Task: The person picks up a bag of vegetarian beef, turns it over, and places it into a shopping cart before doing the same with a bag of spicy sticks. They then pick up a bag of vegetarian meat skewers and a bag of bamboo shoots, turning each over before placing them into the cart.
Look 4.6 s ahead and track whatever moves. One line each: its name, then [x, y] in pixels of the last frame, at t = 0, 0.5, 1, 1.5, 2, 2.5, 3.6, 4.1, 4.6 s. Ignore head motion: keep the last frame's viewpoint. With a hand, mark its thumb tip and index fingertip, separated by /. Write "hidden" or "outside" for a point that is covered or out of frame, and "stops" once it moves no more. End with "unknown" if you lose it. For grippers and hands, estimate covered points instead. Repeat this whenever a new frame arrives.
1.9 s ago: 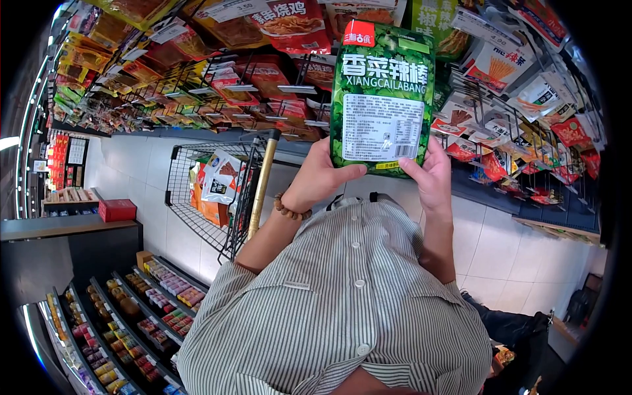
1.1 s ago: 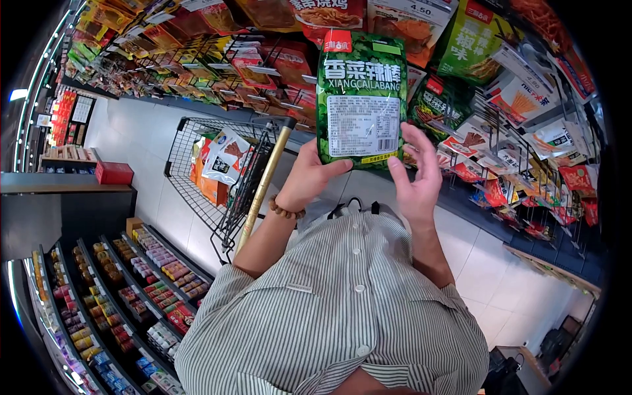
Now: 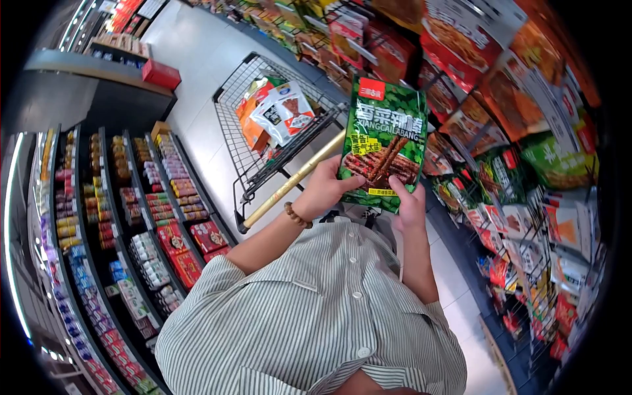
green bag of spicy sticks: [384, 143] [282, 101] [260, 109] [243, 101] [217, 56] stops
wire shopping cart with gold handle: [272, 123] [272, 123] [272, 123] [272, 123] [272, 123] [261, 107] [239, 96] [234, 91] [225, 86]
left hand: [363, 180]/[365, 164] [272, 130]/[275, 123] [256, 124]/[259, 123] [252, 122]/[254, 121] [233, 144]/[236, 141] [256, 158]/[255, 144] [236, 135]/[233, 133] [231, 127]/[227, 126] [222, 118]/[219, 117]
right hand: [393, 179]/[393, 166] [310, 124]/[316, 108] [275, 111]/[276, 109] [266, 102]/[276, 99] [306, 109]/[310, 101] [284, 94]/[289, 95] [257, 77]/[265, 80] [252, 71]/[260, 75] [240, 64]/[246, 68]

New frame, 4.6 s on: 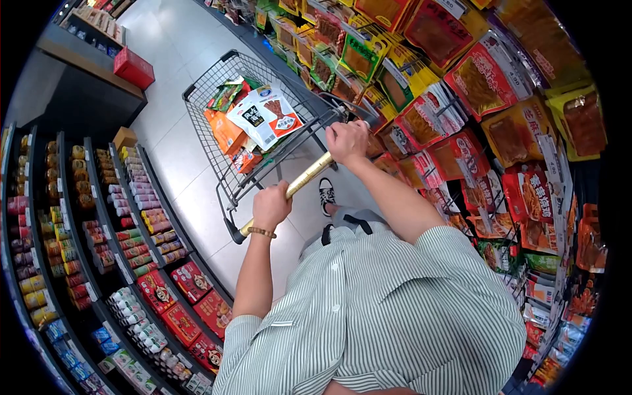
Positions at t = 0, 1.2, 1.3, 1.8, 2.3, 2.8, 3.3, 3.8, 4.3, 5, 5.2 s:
wire shopping cart with gold handle: [252, 123] [237, 92] [238, 90] [234, 85] [229, 76] [222, 68] [217, 62] [219, 54] stops
red and white bag of vegetarian meat skewers: hidden hidden hidden [334, 29] [334, 29] [334, 29] [334, 29] [334, 29] [326, 39] [303, 34] [287, 41]
left hand: [290, 197]/[284, 194] [246, 144]/[238, 143] [244, 141]/[236, 141] [231, 124]/[223, 125] [218, 104]/[210, 104] [213, 89]/[204, 89] [220, 71]/[212, 67] [304, 20]/[307, 14] [311, 32]/[311, 33] [288, 24]/[294, 29] [271, 31]/[277, 36]
right hand: [331, 129]/[335, 135] [283, 90]/[289, 93] [281, 89]/[288, 92] [267, 76]/[274, 79] [252, 59]/[257, 61] [240, 49]/[249, 49] [252, 28]/[255, 27] [333, 37]/[344, 42] [333, 43]/[338, 47] [313, 32]/[318, 33] [298, 40]/[303, 41]

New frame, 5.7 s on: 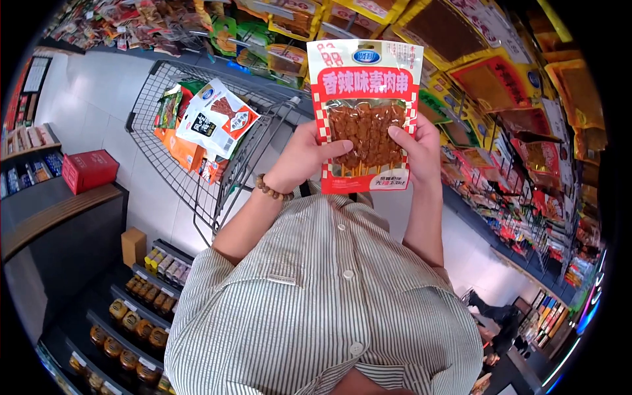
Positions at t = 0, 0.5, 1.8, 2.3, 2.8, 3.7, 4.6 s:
red and white bag of vegetarian meat skewers: [364, 118] [345, 108] [330, 91] [330, 92] [330, 93] [271, 100] [292, 119]
left hand: [351, 149]/[354, 129] [322, 143]/[327, 118] [307, 139]/[313, 120] [307, 140]/[312, 120] [306, 140]/[313, 121] [299, 152]/[293, 113] [278, 189]/[270, 136]
right hand: [392, 129]/[391, 113] [377, 123]/[370, 110] [374, 118]/[366, 114] [373, 119]/[364, 112] [373, 120]/[365, 112] [304, 189]/[296, 145] [339, 154]/[342, 117]

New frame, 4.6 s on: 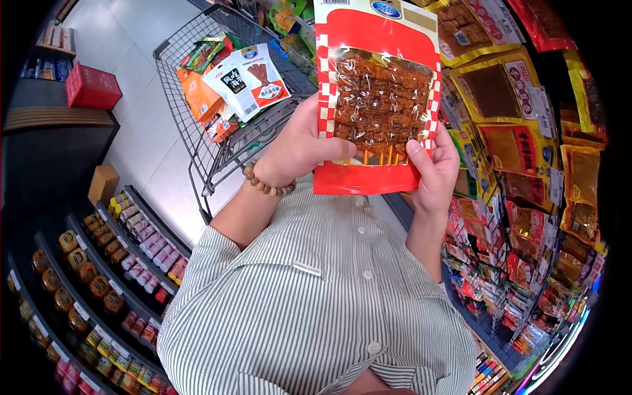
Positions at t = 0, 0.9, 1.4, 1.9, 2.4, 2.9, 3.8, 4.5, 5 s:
red and white bag of vegetarian meat skewers: [376, 97] [374, 96] [373, 94] [375, 95] [372, 95] [362, 93] [247, 88] [221, 98] [221, 96]
left hand: [354, 147]/[363, 98] [351, 151]/[360, 99] [350, 150]/[360, 96] [348, 151]/[361, 99] [346, 151]/[357, 100] [351, 135]/[354, 98] [240, 108]/[243, 103] [209, 117]/[215, 114] [213, 115]/[219, 116]
right hand: [409, 142]/[417, 115] [411, 145]/[422, 117] [409, 147]/[420, 118] [407, 146]/[418, 117] [405, 146]/[416, 119] [397, 142]/[406, 118] [278, 93]/[271, 86] [235, 89]/[236, 93] [263, 81]/[265, 77]

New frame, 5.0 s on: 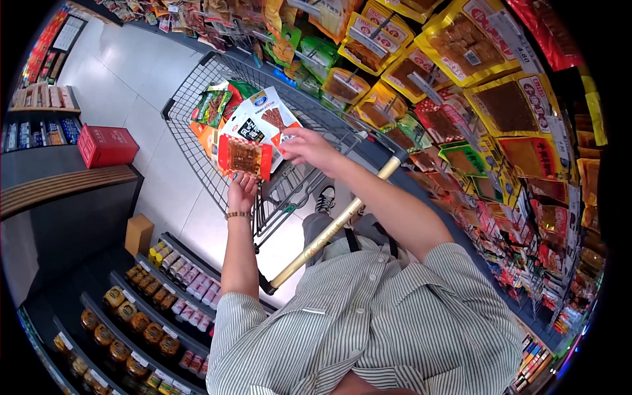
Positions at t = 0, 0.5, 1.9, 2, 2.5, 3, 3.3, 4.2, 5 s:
wire shopping cart with gold handle: [247, 136] [254, 141] [246, 135] [242, 131] [224, 123] [210, 117] [205, 112] [185, 87] [160, 69]
red and white bag of vegetarian meat skewers: [244, 158] [239, 182] stops
left hand: [240, 174]/[246, 173] [283, 200]/[285, 202] [293, 218]/[290, 227] [289, 214]/[286, 223] [268, 198]/[265, 207] [249, 183]/[246, 194] [242, 175]/[240, 188] [206, 149]/[206, 162] [175, 128]/[175, 142]
right hand: [284, 147]/[285, 137] [352, 177]/[356, 173] [340, 146]/[350, 149] [336, 142]/[345, 143] [314, 122]/[321, 123] [297, 107]/[302, 107] [291, 100]/[295, 99] [249, 77]/[253, 77] [213, 55]/[216, 54]

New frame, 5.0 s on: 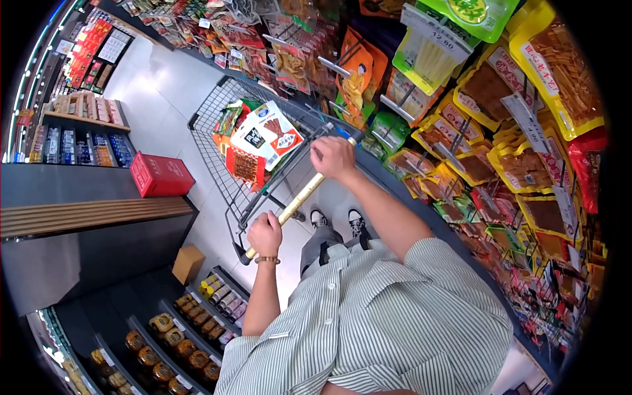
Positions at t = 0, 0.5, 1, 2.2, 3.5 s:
wire shopping cart with gold handle: [252, 148] [217, 141] [203, 132] [263, 81] [263, 81]
orange-edged bag of bamboo shoots: [410, 97] [410, 97] [410, 97] [403, 104] [355, 145]
left hand: [272, 214]/[271, 225] [255, 195]/[255, 206] [242, 185]/[242, 196] [392, 102]/[388, 85] [338, 150]/[340, 143]
right hand: [316, 151]/[319, 151] [294, 132]/[297, 130] [326, 146]/[334, 134] [412, 113]/[418, 113] [369, 150]/[366, 147]

